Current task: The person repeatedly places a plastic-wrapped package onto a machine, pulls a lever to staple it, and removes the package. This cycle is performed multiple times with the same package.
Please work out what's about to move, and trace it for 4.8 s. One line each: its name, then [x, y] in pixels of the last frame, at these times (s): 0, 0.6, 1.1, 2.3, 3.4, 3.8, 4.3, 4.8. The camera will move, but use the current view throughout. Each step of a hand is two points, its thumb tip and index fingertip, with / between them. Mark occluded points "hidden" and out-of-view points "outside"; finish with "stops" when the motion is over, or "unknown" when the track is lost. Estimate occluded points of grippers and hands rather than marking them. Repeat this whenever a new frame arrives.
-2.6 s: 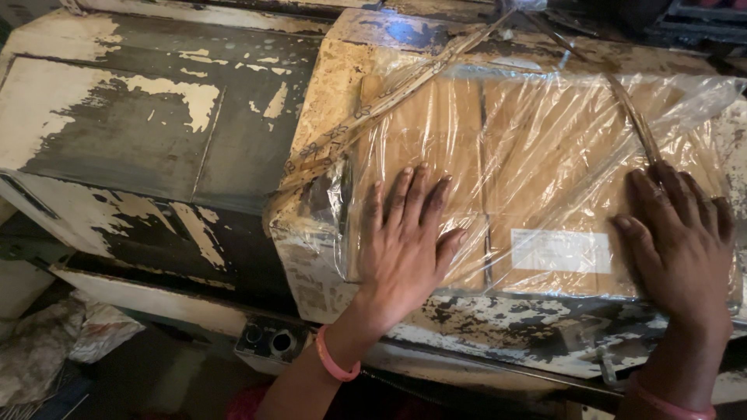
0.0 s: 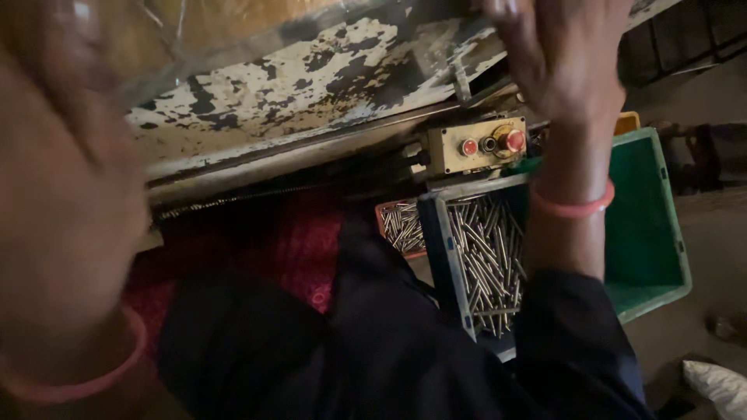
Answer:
sliding machine door covered with plastic-wrapped cardboard: [268, 41] [268, 41] [251, 55] outside outside stops
small steel rod: hidden hidden [490, 203] [392, 73] outside outside hidden hidden
left hand: [99, 108]/[25, 24] [459, 157]/[464, 97] [527, 110]/[516, 70] [243, 138]/[248, 153] [234, 192]/[233, 191] [234, 195]/[233, 193] [237, 199]/[235, 198] [171, 203]/[158, 192]
right hand: [531, 6]/[534, 15] [472, 218]/[484, 219] [486, 210]/[484, 201] [397, 72]/[391, 67] outside outside outside outside

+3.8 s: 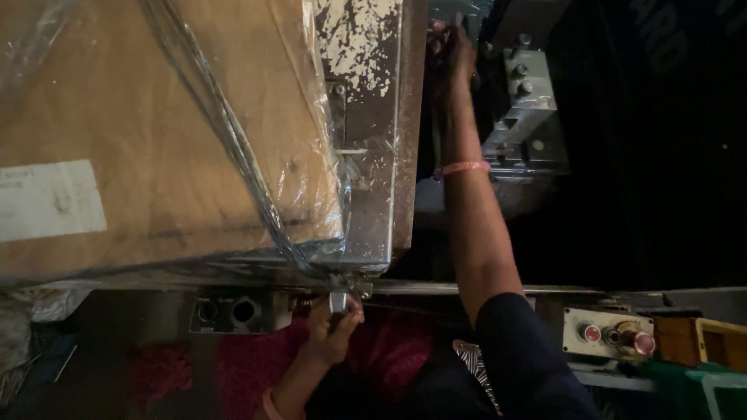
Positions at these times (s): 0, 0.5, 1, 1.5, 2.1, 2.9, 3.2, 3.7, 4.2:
sliding machine door covered with plastic-wrapped cardboard: [175, 128] [175, 128] [175, 128] [175, 128] [175, 128] [175, 128] [175, 128] [298, 218] [361, 233]
left hand: [357, 313]/[357, 311] [359, 317]/[357, 316] [314, 308]/[307, 295] [221, 305]/[217, 316] [212, 292]/[218, 304] [217, 291]/[200, 286] [314, 298]/[295, 270] [361, 313]/[303, 280] [463, 338]/[428, 294]
right hand: outside/[433, 1] outside [446, 3]/[423, 3] [471, 38]/[440, 42] [448, 32]/[415, 28] outside [402, 53]/[407, 38] [551, 287]/[554, 280] [574, 323]/[605, 314]

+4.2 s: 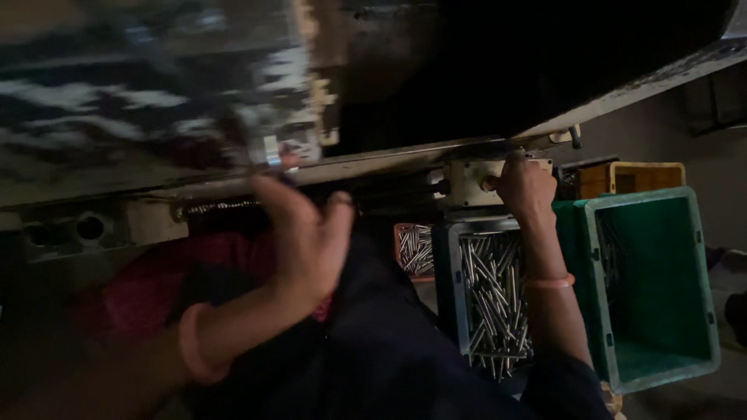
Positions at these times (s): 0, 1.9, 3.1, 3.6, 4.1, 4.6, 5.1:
sliding machine door covered with plastic-wrapped cardboard: [152, 82] outside stops

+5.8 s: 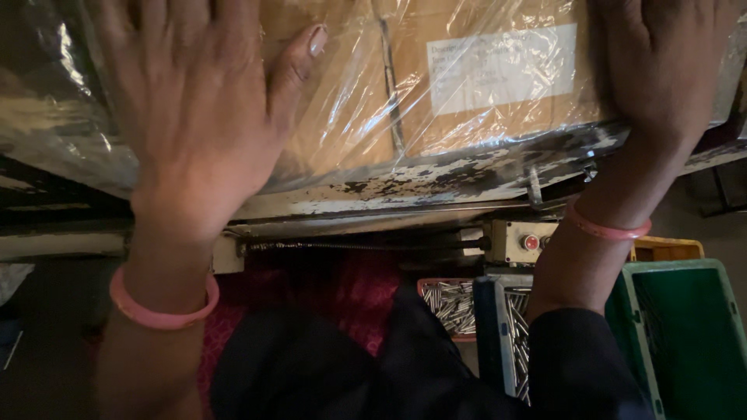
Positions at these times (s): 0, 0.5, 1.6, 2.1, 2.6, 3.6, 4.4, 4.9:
sliding machine door covered with plastic-wrapped cardboard: [391, 72] [391, 72] [391, 72] [391, 72] [391, 72] [421, 193] [271, 149] outside
small steel rod: hidden hidden hidden hidden hidden [547, 310] [555, 261] [396, 111]
right hand: [628, 16]/[635, 10] [626, 8]/outside unknown

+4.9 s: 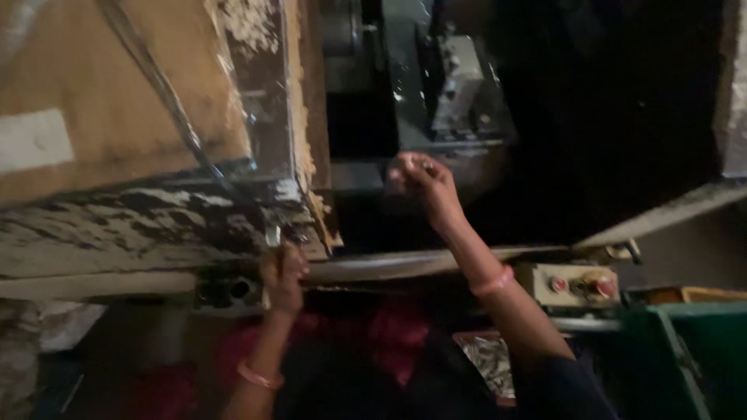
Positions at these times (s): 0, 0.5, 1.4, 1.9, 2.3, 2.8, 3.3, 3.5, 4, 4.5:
sliding machine door covered with plastic-wrapped cardboard: [134, 117] [97, 99] [97, 99] [97, 99] [97, 99] [97, 99] [97, 99] [97, 99] [97, 99] [112, 152]
small steel rod: [420, 166] [374, 24] [375, 20] hidden hidden hidden hidden hidden hidden hidden
left hand: [294, 247]/[296, 255] [306, 257]/[306, 262] [304, 266]/[305, 272] [304, 269]/[302, 270] [250, 276]/[241, 269] [219, 295]/[216, 302] [212, 287]/[223, 284] [217, 282]/[215, 281] [220, 285]/[206, 293] [313, 265]/[296, 239]
right hand: [411, 161]/[404, 154] outside outside outside/[358, 6] [362, 4]/outside [375, 15]/[368, 18] outside/[358, 10] outside/[358, 14] outside/[364, 18] [387, 120]/[390, 117]

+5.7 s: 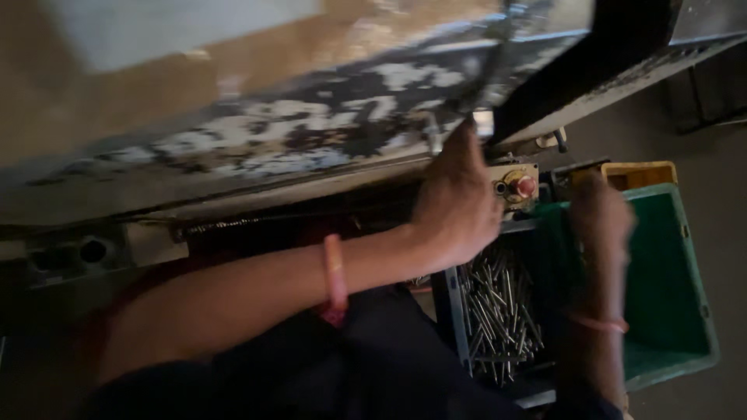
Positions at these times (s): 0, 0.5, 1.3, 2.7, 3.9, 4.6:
sliding machine door covered with plastic-wrapped cardboard: [268, 64] outside stops
left hand: [480, 193]/[466, 124] [463, 159]/[487, 105] outside outside outside outside
right hand: [580, 192]/[587, 191] [653, 113]/[656, 108] outside outside outside outside

